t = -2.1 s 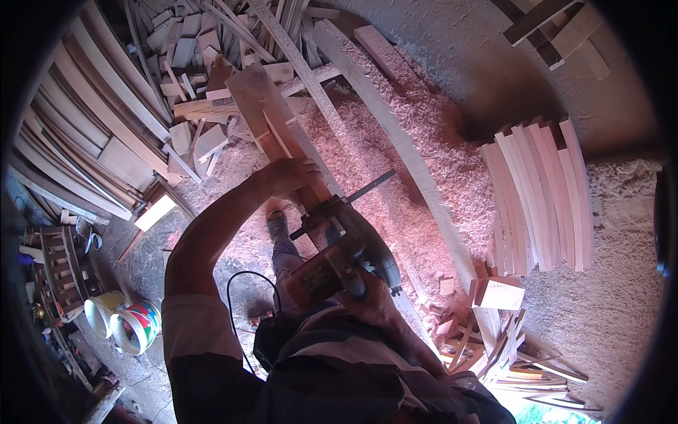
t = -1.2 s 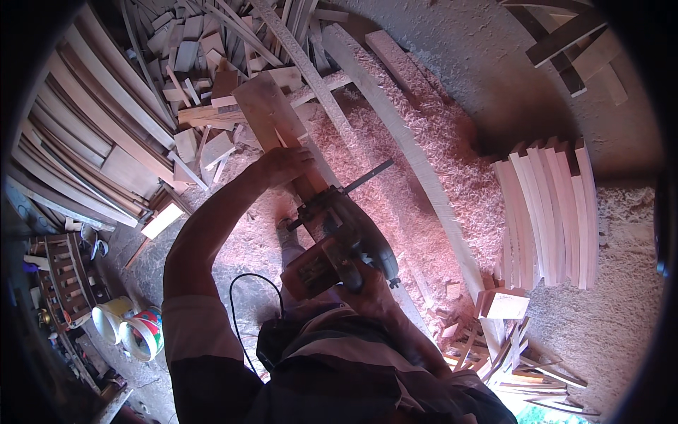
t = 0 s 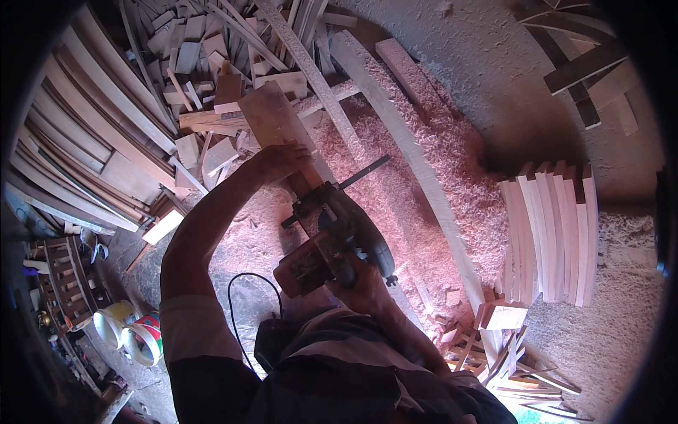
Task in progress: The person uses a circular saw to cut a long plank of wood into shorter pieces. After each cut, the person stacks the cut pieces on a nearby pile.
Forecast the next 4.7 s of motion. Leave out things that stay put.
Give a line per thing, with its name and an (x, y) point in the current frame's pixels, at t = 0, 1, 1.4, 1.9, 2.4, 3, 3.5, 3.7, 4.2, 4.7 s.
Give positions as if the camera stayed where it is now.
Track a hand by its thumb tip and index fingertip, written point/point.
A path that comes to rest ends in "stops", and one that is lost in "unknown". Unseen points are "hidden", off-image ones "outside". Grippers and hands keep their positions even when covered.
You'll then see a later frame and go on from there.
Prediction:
circular saw with guide fence: (336, 240) (316, 212) (309, 201) (298, 183) (292, 174) (283, 165) (267, 140) (251, 119) (337, 162) (426, 331)
short wooden board: (307, 174) hidden hidden hidden hidden hidden hidden hidden hidden (326, 205)
left hand: (287, 183)/(312, 157) (276, 167)/(286, 132) (252, 235)/(267, 235) (244, 220)/(257, 209) (241, 211)/(251, 198) (233, 199)/(245, 189) (215, 173)/(229, 163) (197, 151)/(211, 137) (257, 200)/(273, 180) (346, 217)/(320, 207)
right hand: (330, 286)/(337, 251) (307, 252)/(316, 219) (300, 241)/(309, 210) (287, 223)/(298, 192) (280, 212)/(291, 182) (272, 200)/(285, 170) (252, 169)/(265, 143) (237, 147)/(251, 120) (326, 214)/(340, 175) (418, 354)/(427, 336)

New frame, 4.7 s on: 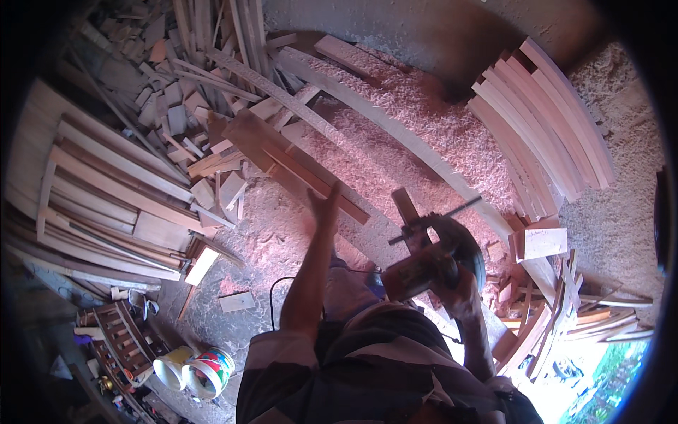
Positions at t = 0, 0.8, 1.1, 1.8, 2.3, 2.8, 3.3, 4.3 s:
circular saw with guide fence: (434, 258) (428, 266) (432, 282) (452, 352) (454, 383) (420, 402) (378, 400) (433, 365)
short wooden board: (316, 183) (269, 243) (262, 222) hidden hidden hidden hidden hidden
stack of wooden boards with template: hidden hidden hidden (517, 346) (517, 346) (517, 346) (510, 337) (292, 206)
left hand: (334, 185)/(314, 188) (268, 241)/(269, 243) (279, 202)/(268, 210) (431, 206)/(429, 196) (504, 264)/(503, 255) (518, 322)/(511, 311) (524, 319)/(520, 311) (260, 190)/(257, 185)
right hand: (434, 284)/(439, 264) (436, 287)/(437, 270) (435, 306)/(442, 279) (438, 360)/(447, 354) (444, 384)/(449, 381) (414, 404)/(418, 404) (378, 401)/(378, 400) (430, 366)/(430, 362)

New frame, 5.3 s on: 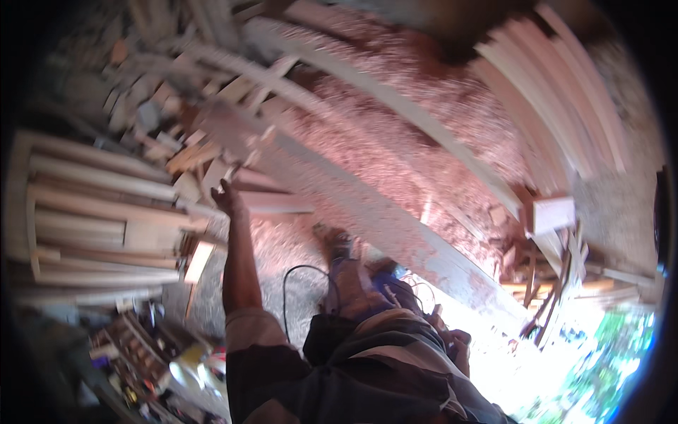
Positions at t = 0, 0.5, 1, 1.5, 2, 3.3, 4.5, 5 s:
circular saw with guide fence: (449, 337) (439, 353) (420, 369) (430, 361) (457, 360) (410, 272) (386, 260) (375, 249)
short wooden board: (552, 214) (552, 214) (554, 212) (552, 278) (393, 211) (293, 172) (300, 179) (294, 173)
left hand: (220, 178)/(212, 187) (515, 202)/(521, 174) (527, 225)/(542, 198) (522, 287)/(527, 276) (406, 222)/(381, 191) (283, 171)/(253, 165) (317, 215)/(330, 178) (311, 206)/(326, 174)
right hand: (448, 341)/(447, 337) (442, 355)/(439, 353) (420, 370)/(422, 367) (430, 366)/(430, 362) (449, 368)/(453, 360) (426, 315)/(429, 282) (392, 302)/(391, 267) (386, 289)/(382, 255)

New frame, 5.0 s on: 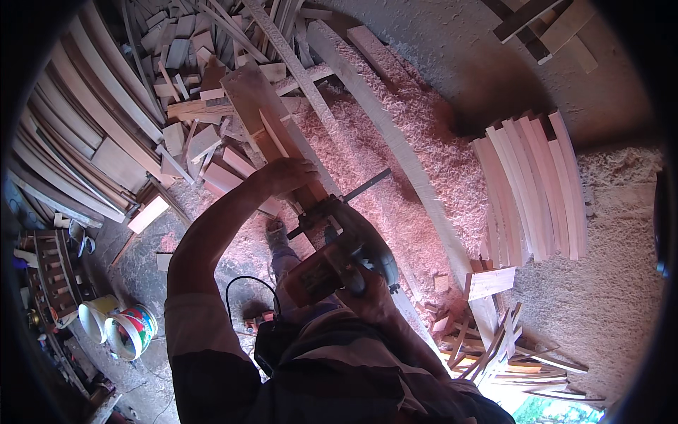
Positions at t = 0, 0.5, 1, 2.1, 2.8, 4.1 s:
circular saw with guide fence: (341, 252) (332, 238) (320, 221) (302, 191) (288, 170) (268, 134)
short wooden board: (292, 161) (288, 153) (279, 144) (280, 132) (271, 117) hidden
left hand: (290, 199)/(317, 176) (282, 186)/(306, 161) (275, 175)/(299, 149) (264, 152)/(288, 131) (260, 136)/(270, 110) (223, 166)/(233, 160)
right hand: (339, 292)/(345, 261) (330, 277)/(333, 247) (319, 266)/(327, 228) (296, 234)/(305, 201) (282, 206)/(291, 178) (258, 165)/(268, 144)

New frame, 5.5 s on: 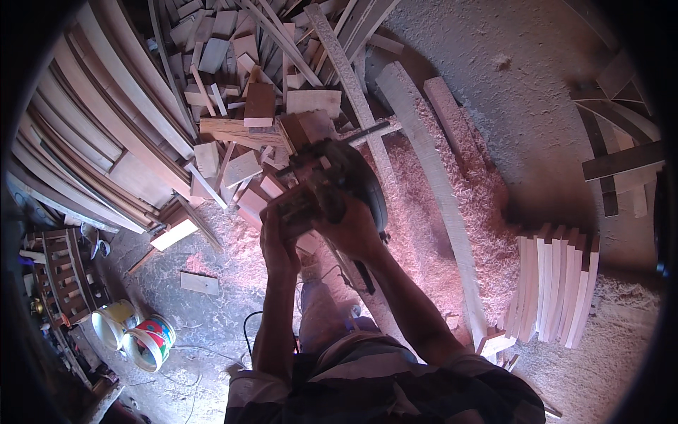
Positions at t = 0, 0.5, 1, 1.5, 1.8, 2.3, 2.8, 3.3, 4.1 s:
circular saw with guide fence: (326, 191) (367, 175) (454, 338) (461, 366) (455, 371) (453, 373) (458, 366) (450, 367) (405, 357)
short wooden board: (357, 270) (357, 270) (373, 260) (407, 342) (397, 354) (378, 292) (375, 272) (374, 267) (368, 257)
left hand: (268, 211)/(280, 199) (268, 217)/(292, 191) (371, 231)/(346, 218) (369, 282)/(336, 262) (358, 313)/(331, 305) (394, 319)/(368, 302) (393, 298)/(364, 282) (381, 268)/(361, 251) (364, 278)/(382, 261)
right hand: (315, 220)/(326, 193) (368, 227)/(379, 190) (450, 363)/(453, 345) (457, 382)/(461, 365) (454, 384)/(457, 368) (452, 385)/(454, 372) (457, 383)/(459, 368) (440, 391)/(449, 374) (398, 382)/(406, 362)

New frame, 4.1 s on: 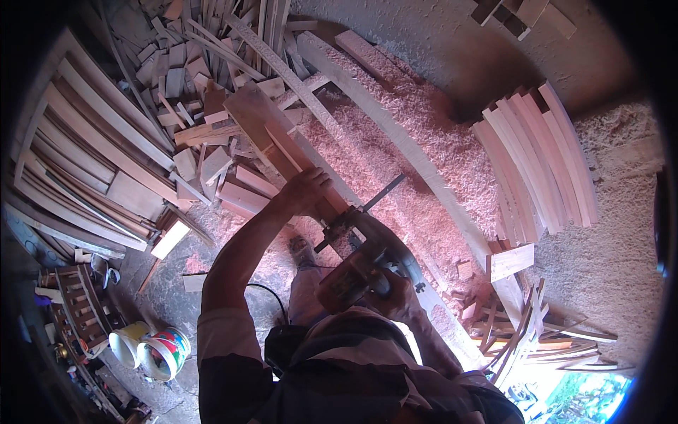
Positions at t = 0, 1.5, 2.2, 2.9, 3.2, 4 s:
circular saw with guide fence: (368, 260) (341, 223) (322, 197) (303, 177) (295, 169) (282, 150)
short wooden board: (304, 170) (294, 159) (289, 149) (284, 141) (278, 135) (278, 135)
left hand: (318, 203)/(328, 180) (290, 184)/(308, 157) (282, 152)/(294, 140) (268, 151)/(285, 130) (263, 151)/(258, 125) (241, 189)/(251, 180)
right hand: (369, 295)/(372, 268) (343, 263)/(344, 229) (322, 236)/(324, 206) (301, 212)/(307, 184) (293, 202)/(298, 176) (278, 180)/(282, 159)

